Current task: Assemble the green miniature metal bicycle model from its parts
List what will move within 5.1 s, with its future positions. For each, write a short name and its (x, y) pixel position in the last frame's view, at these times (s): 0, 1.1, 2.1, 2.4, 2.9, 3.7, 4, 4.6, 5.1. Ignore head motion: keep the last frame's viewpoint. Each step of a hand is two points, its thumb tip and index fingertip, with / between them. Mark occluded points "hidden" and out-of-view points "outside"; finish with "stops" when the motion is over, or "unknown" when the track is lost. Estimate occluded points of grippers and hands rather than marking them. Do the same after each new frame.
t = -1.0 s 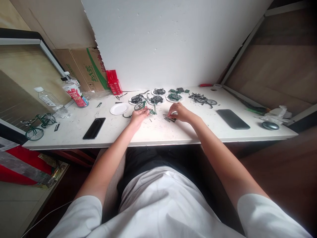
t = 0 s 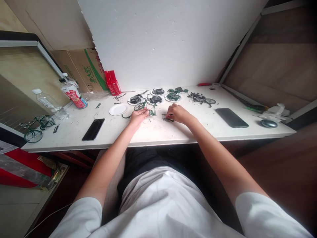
left hand: (150, 112)/(147, 109) (153, 113)/(150, 110) (155, 114)/(152, 112) (154, 114)/(152, 111) (152, 112)/(148, 111) (152, 112)/(148, 111) (154, 115)/(152, 113) (153, 116)/(151, 112) (153, 112)/(150, 112)
right hand: (168, 117)/(166, 119) (155, 114)/(153, 114) (155, 114)/(153, 114) (156, 114)/(153, 113) (166, 108)/(166, 110) (159, 116)/(157, 116) (160, 119)/(157, 118) (160, 119)/(157, 119) (157, 119)/(154, 119)

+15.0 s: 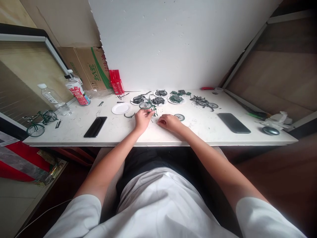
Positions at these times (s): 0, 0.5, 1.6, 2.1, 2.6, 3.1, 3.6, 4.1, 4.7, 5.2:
right hand: (159, 123)/(159, 124) (161, 116)/(159, 117) (160, 114)/(159, 115) (159, 113)/(159, 114) (159, 113)/(159, 115) (159, 113)/(159, 114) (159, 114)/(159, 114) (158, 116)/(158, 115) (159, 115)/(160, 110) (166, 109)/(164, 108)

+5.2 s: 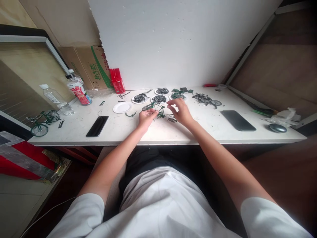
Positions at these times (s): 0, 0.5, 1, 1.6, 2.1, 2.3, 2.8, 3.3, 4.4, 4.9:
right hand: (168, 107)/(166, 106) (171, 111)/(172, 112) (167, 108)/(165, 109) (167, 109)/(164, 111) (167, 110)/(163, 111) (167, 110)/(163, 110) (164, 111)/(167, 115) (164, 112)/(165, 111) stops

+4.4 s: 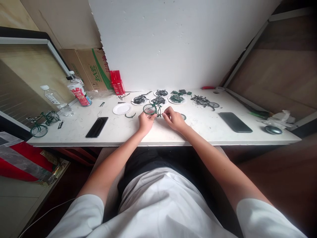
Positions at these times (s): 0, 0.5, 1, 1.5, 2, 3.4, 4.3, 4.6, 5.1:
small thin dark bicycle part: (162, 114) (161, 115) (161, 114) (161, 115) (163, 115) (167, 112) (165, 107) (163, 112) (161, 115)
right hand: (163, 114)/(164, 114) (162, 115)/(164, 114) (162, 115)/(165, 116) (163, 115)/(165, 116) (163, 116)/(164, 115) (165, 113)/(167, 113) (168, 110)/(165, 109) (164, 114)/(162, 113) (161, 117)/(159, 114)

